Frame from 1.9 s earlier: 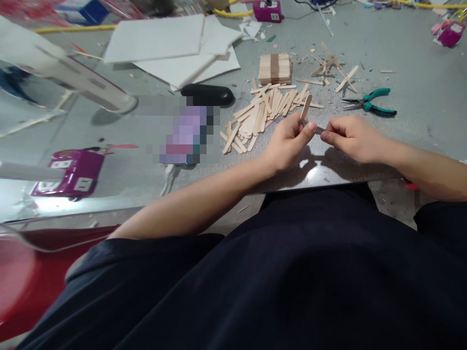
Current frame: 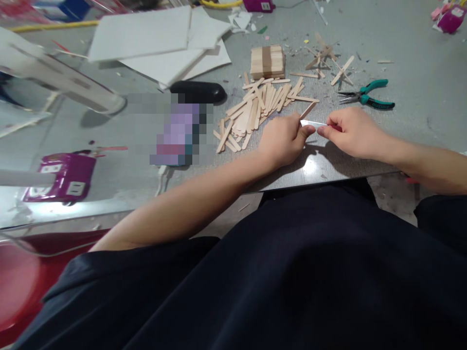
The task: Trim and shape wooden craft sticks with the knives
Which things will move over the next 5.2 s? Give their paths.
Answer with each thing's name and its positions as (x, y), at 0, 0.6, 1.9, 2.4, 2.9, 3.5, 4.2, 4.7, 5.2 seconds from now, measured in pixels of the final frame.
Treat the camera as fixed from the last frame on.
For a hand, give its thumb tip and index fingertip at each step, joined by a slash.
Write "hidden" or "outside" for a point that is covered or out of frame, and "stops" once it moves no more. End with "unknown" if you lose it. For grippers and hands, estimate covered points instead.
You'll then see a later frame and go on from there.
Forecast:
wooden craft stick: (306, 112) (306, 111) (318, 121) (322, 124) (317, 123) (312, 108) (304, 104) (295, 95) (295, 96)
small pink craft knife: (329, 127) (330, 126) (343, 115) (344, 119) (347, 114) (346, 106) (346, 112) stops
blue and black utility knife: (339, 130) (339, 130) (339, 130) (339, 130) (339, 130) (339, 130) (346, 130) (340, 113) (335, 114)
left hand: (316, 124)/(300, 133) (315, 120)/(296, 132) (315, 114)/(304, 135) (311, 121)/(311, 138) (317, 126)/(302, 145) (307, 116)/(304, 129) (300, 119)/(296, 124) (293, 110)/(291, 117) (299, 111)/(291, 123)
right hand: (308, 130)/(332, 137) (313, 127)/(334, 135) (330, 119)/(330, 120) (322, 129)/(327, 123) (324, 122)/(332, 119) (334, 113)/(343, 111) (332, 145)/(341, 132) (323, 122)/(328, 116) (316, 124)/(318, 120)

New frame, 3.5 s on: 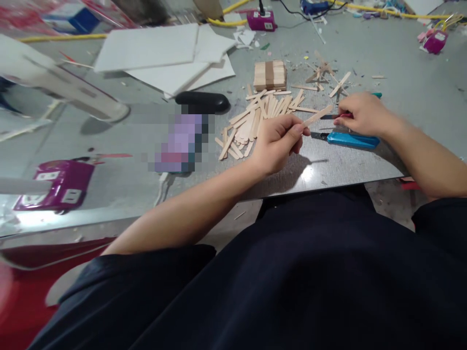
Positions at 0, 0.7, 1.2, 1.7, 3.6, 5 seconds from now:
wooden craft stick: (314, 119) (305, 115) (296, 107) (297, 107) (301, 125) (300, 136)
blue and black utility knife: (346, 140) (346, 139) (341, 124) (337, 126) hidden (338, 144)
left hand: (309, 126)/(305, 138) (301, 128)/(297, 133) (294, 120)/(292, 127) (300, 121)/(293, 132) (297, 130)/(294, 141) (294, 140)/(293, 149)
right hand: (333, 123)/(341, 121) (331, 153)/(339, 140) (323, 132)/(327, 126) (317, 133)/(318, 129) unknown

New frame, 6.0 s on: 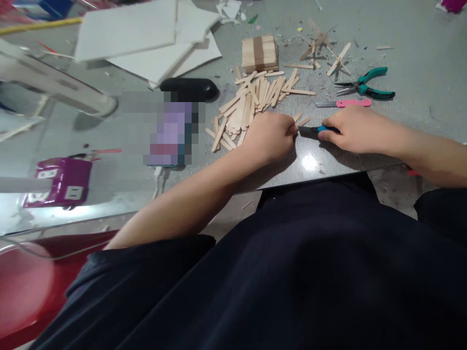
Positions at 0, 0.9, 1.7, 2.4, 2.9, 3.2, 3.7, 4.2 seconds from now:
wooden craft stick: (296, 122) (296, 122) (288, 96) (291, 98) (291, 100) stops
blue and black utility knife: (333, 131) (334, 131) (336, 121) (336, 125) (333, 121) stops
left hand: (290, 131)/(288, 139) (289, 133)/(292, 139) (281, 107)/(285, 117) (285, 109)/(288, 119) (284, 108)/(289, 121) (284, 108)/(289, 120) (287, 109)/(290, 121) (289, 113)/(290, 128)
right hand: (318, 135)/(329, 141) (319, 135)/(328, 138) (311, 105)/(326, 126) (315, 110)/(326, 129) (314, 117)/(324, 126) (315, 119)/(320, 121) (314, 122)/(322, 120) (316, 122)/(324, 127)

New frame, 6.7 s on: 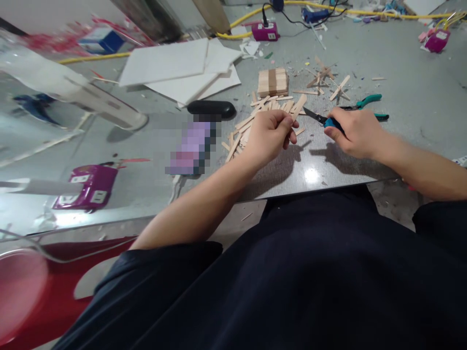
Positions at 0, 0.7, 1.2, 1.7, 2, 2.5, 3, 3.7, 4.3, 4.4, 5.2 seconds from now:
wooden craft stick: (296, 111) (311, 118) (320, 141) (311, 120) (307, 117) (308, 119) (311, 121) (311, 114) (285, 131) (286, 131) (306, 142)
blue and black utility knife: (336, 126) (336, 130) (350, 120) (344, 135) (336, 151) (337, 149) (338, 149) (341, 148) (345, 138) (344, 138) (331, 158)
left hand: (293, 120)/(294, 129) (312, 128)/(305, 136) (332, 141)/(314, 155) (313, 128)/(308, 145) (307, 126)/(307, 141) (304, 131)/(308, 141) (301, 137)/(303, 135) (307, 126)/(307, 126) (295, 120)/(290, 122) (297, 123)/(291, 122) (320, 125)/(301, 129)
right hand: (323, 129)/(325, 122) (323, 136)/(316, 131) (311, 137)/(324, 136) (314, 113)/(334, 142) (302, 146)/(327, 149) (316, 143)/(329, 149) (321, 142)/(331, 146) (313, 134)/(323, 140) (310, 119)/(329, 130) (310, 122)/(329, 130) (304, 153)/(319, 159)

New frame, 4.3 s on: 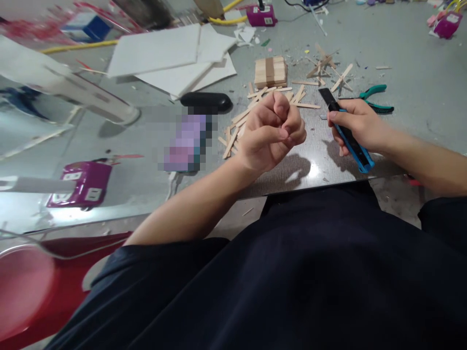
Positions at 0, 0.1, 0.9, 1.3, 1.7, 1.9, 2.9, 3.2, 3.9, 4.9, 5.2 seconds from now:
wooden craft stick: (285, 124) (285, 124) (307, 136) (307, 138) (307, 140) (308, 140) (309, 141) (309, 142) (309, 141) (324, 148) (342, 141)
blue and black utility knife: (347, 132) (346, 132) (333, 153) (333, 153) (334, 153) (335, 154) (337, 154) (337, 155) (336, 154) (338, 139) (353, 111)
left hand: (295, 113)/(289, 115) (297, 116)/(291, 115) (321, 118)/(301, 123) (324, 119)/(293, 125) (325, 137)/(288, 126) (316, 141)/(290, 127) (317, 142)/(286, 129) (317, 143)/(288, 128) (316, 140)/(288, 127) (329, 144)/(302, 135) (328, 145)/(313, 138)
right hand: (311, 112)/(331, 123) (311, 114)/(331, 123) (304, 148)/(320, 154) (305, 148)/(319, 155) (303, 149)/(321, 157) (306, 150)/(321, 158) (308, 150)/(320, 159) (309, 150)/(319, 160) (309, 154)/(321, 158) (316, 152)/(331, 149) (327, 120)/(340, 120)

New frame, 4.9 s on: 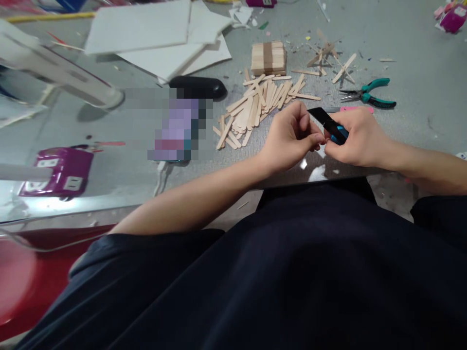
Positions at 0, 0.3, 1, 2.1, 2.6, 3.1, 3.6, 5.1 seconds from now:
wooden craft stick: (323, 142) (342, 135) (342, 144) (342, 133) (305, 95) (307, 97) (308, 107) (306, 115)
blue and black utility knife: (339, 133) (355, 105) (361, 93) (371, 82) (343, 135) (341, 138) (342, 137) (341, 142)
left hand: (329, 138)/(301, 127) (328, 139)/(313, 132) (339, 184)/(340, 171) (329, 146)/(328, 151) (314, 108)/(305, 117) (315, 112)/(312, 113) (316, 119)/(310, 102) (316, 131)/(308, 107)
right hand: (315, 146)/(331, 144) (327, 114)/(341, 113) (328, 84)/(347, 99) (342, 74)/(357, 79) (313, 123)/(319, 128) (317, 123)/(309, 123) (315, 124)/(307, 120) (318, 127)/(311, 136)

